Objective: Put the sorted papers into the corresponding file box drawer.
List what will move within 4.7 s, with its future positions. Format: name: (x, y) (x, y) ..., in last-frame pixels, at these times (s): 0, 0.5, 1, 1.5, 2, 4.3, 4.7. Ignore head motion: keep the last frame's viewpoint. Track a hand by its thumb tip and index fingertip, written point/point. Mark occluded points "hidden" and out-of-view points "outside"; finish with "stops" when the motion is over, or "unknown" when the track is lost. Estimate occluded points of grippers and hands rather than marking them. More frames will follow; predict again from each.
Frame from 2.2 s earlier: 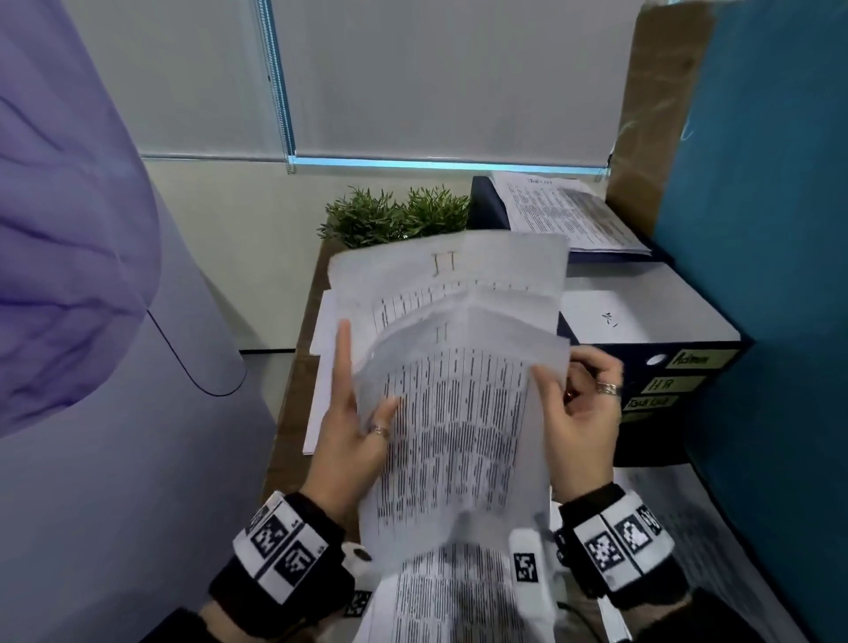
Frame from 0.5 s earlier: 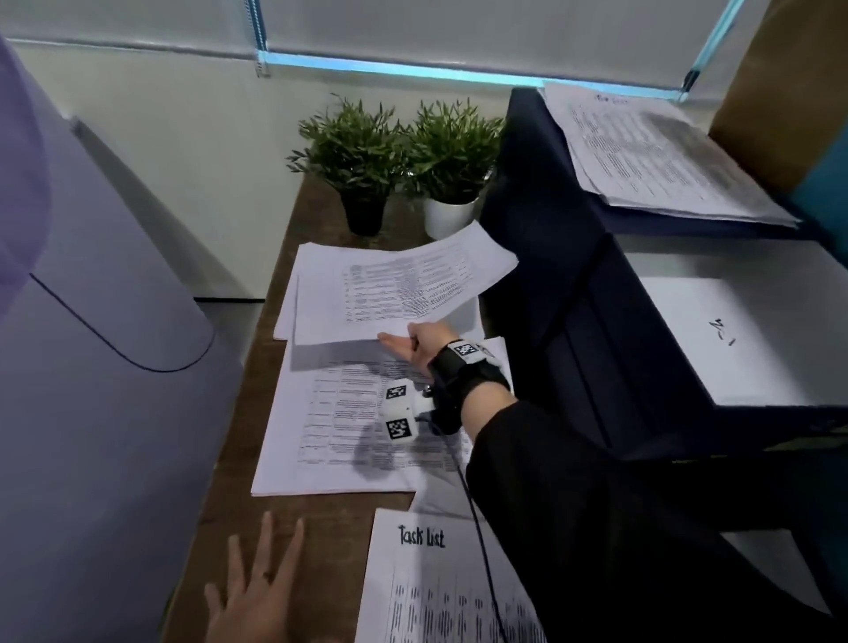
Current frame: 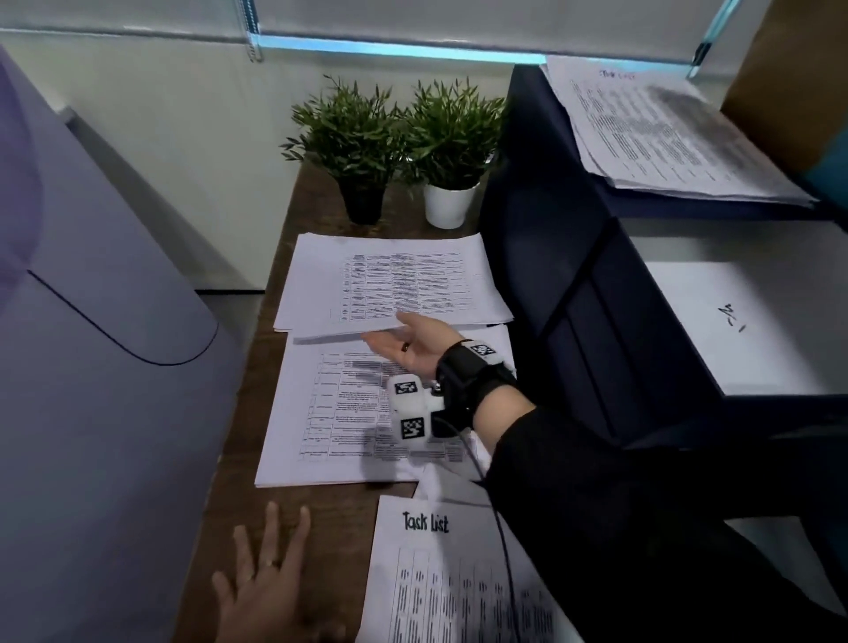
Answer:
few sheets marked Task List: (457, 590) (457, 590) (451, 623) outside (473, 635) hidden hidden
left hand: (352, 611)/(294, 498) (369, 591)/(342, 512) outside/(414, 591) (337, 571)/(364, 581) (361, 642)/(371, 628) unknown
right hand: (394, 318)/(384, 327) (530, 551)/(526, 544) outside/(568, 588) outside outside unknown

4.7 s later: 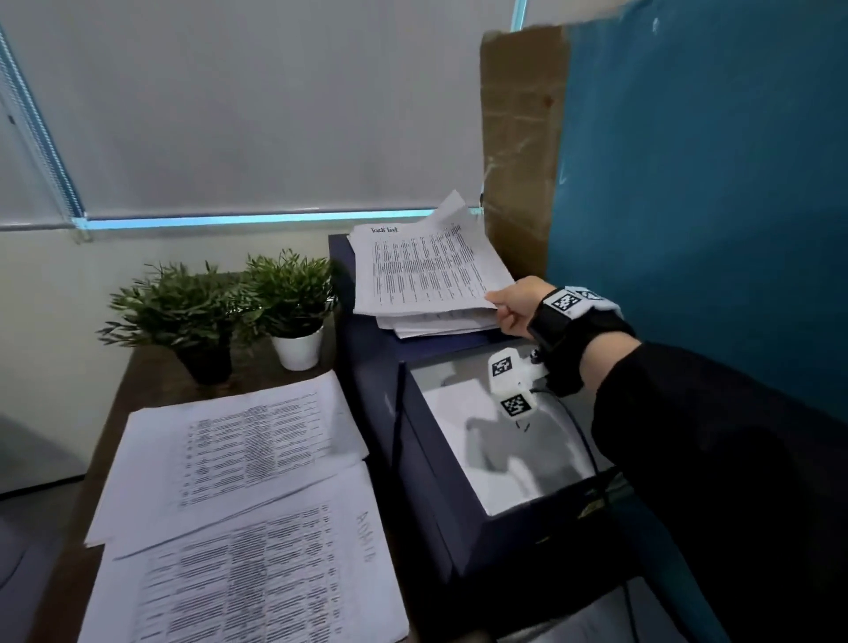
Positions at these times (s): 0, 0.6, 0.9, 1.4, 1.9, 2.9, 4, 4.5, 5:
paper stack marked Admin: (245, 577) (245, 577) (245, 577) (245, 577) (245, 577) (247, 593) outside outside outside

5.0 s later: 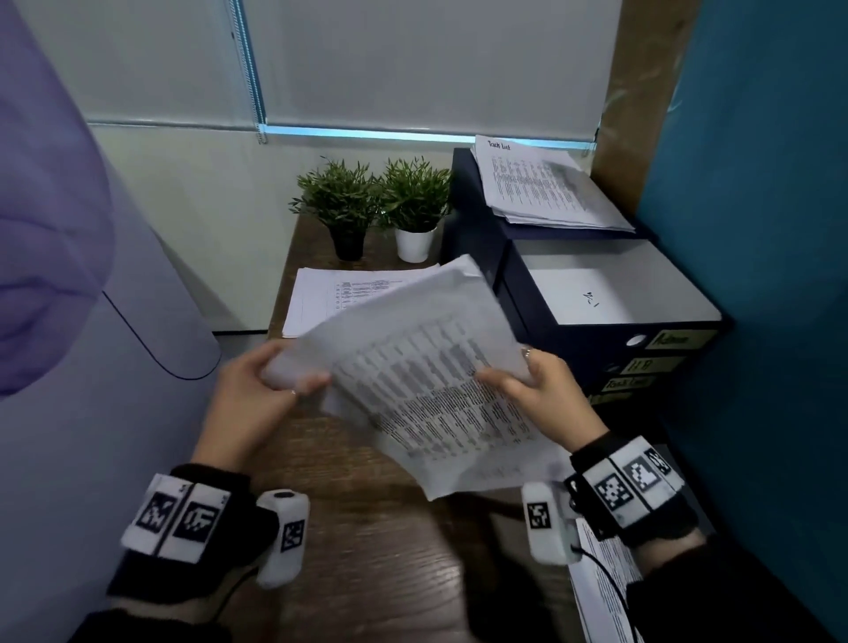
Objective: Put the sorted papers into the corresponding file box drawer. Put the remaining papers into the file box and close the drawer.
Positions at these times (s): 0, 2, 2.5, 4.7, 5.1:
navy drawer labeled HR: (617, 367) hidden hidden hidden (611, 305)

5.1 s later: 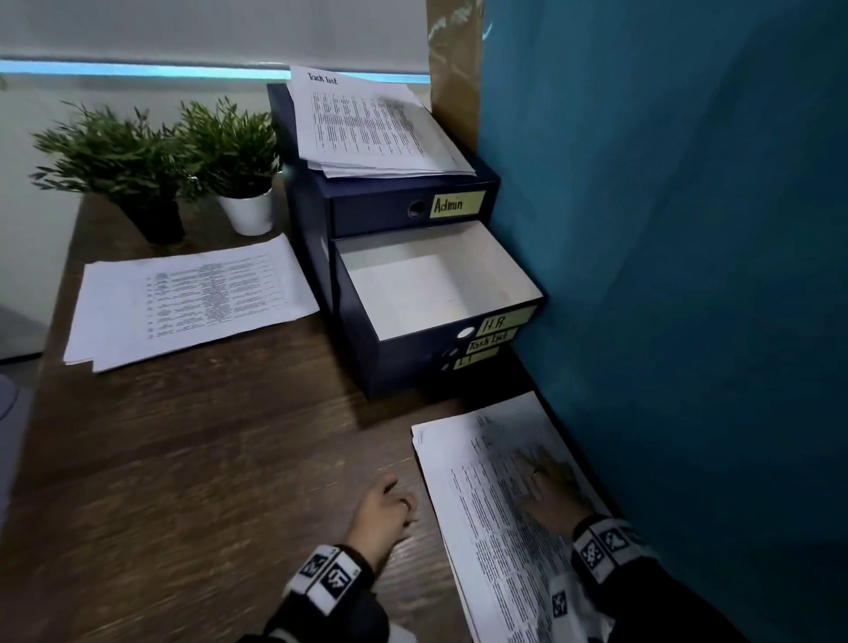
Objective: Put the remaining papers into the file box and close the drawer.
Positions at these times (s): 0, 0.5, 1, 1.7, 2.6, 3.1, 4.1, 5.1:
paper stack marked HR: (510, 517) (511, 510) (245, 435) (135, 522) (216, 485) (104, 518) (217, 477) (363, 350)
left hand: (403, 512)/(398, 483) (471, 512)/(481, 493) (209, 414)/(181, 383) (198, 481)/(201, 466) (145, 510)/(128, 486) (154, 479)/(150, 455) (219, 465)/(215, 469) (109, 390)/(134, 370)
right hand: (514, 494)/(516, 449) (499, 485)/(521, 429) (414, 409)/(396, 378) (328, 361)/(324, 345) (386, 452)/(390, 421) (291, 432)/(292, 378) (360, 438)/(369, 403) (514, 345)/(494, 344)

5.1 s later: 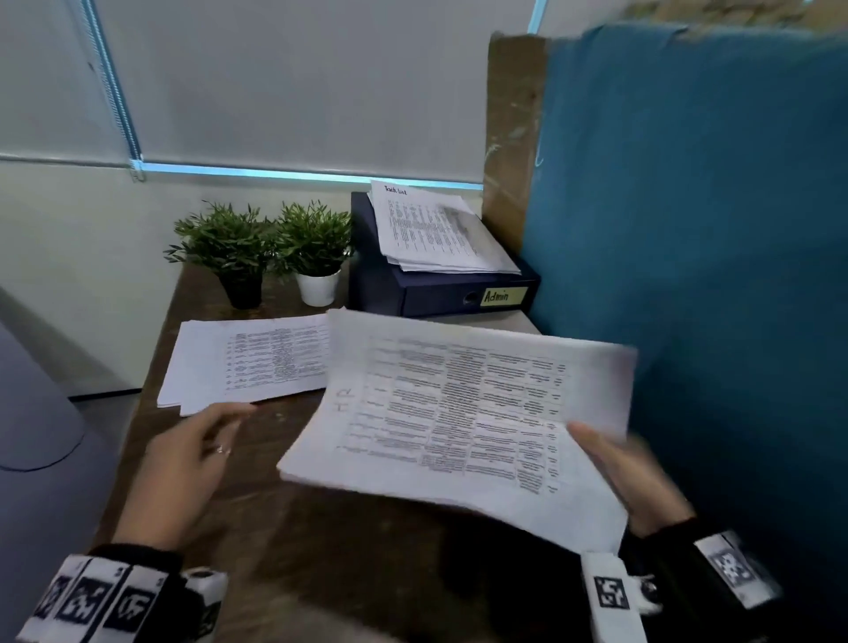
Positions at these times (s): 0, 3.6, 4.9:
paper stack marked Task List: (437, 232) (431, 228) (343, 373)
left hand: (241, 430)/(260, 415) (286, 406)/(288, 387) (308, 423)/(304, 391)
right hand: (564, 422)/(546, 420) (478, 256)/(490, 249) (450, 479)/(444, 437)

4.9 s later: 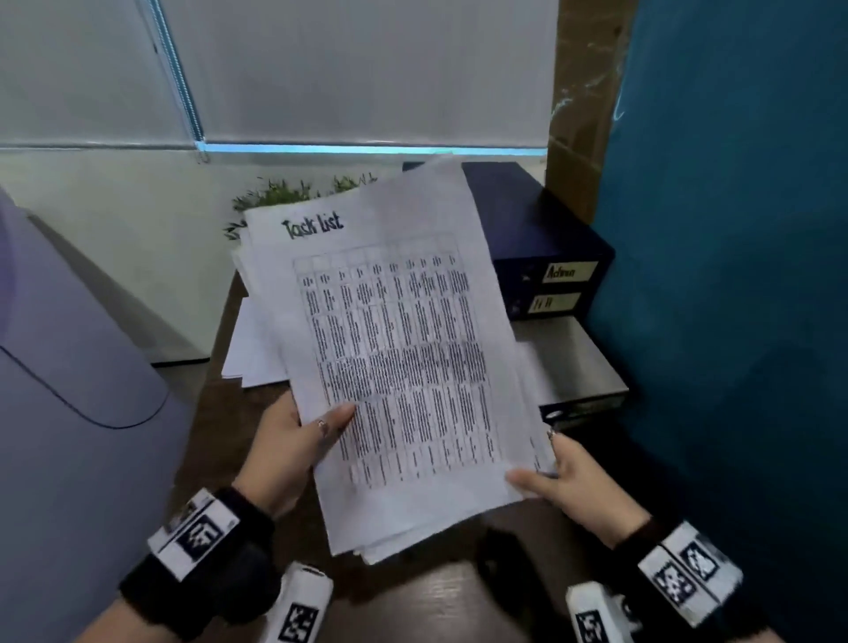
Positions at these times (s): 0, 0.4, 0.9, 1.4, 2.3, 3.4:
paper stack marked Task List: (391, 358) (419, 404) (457, 438) (430, 406) (422, 484) (423, 446)
left hand: (356, 407)/(352, 373) (359, 472)/(331, 432) (365, 469)/(371, 473) (273, 426)/(259, 390) (300, 479)/(330, 466) (356, 482)/(348, 468)
right hand: (506, 473)/(499, 427) (456, 470)/(454, 442) (490, 392)/(514, 279) (560, 426)/(541, 394) (504, 443)/(558, 359) (470, 467)/(465, 450)

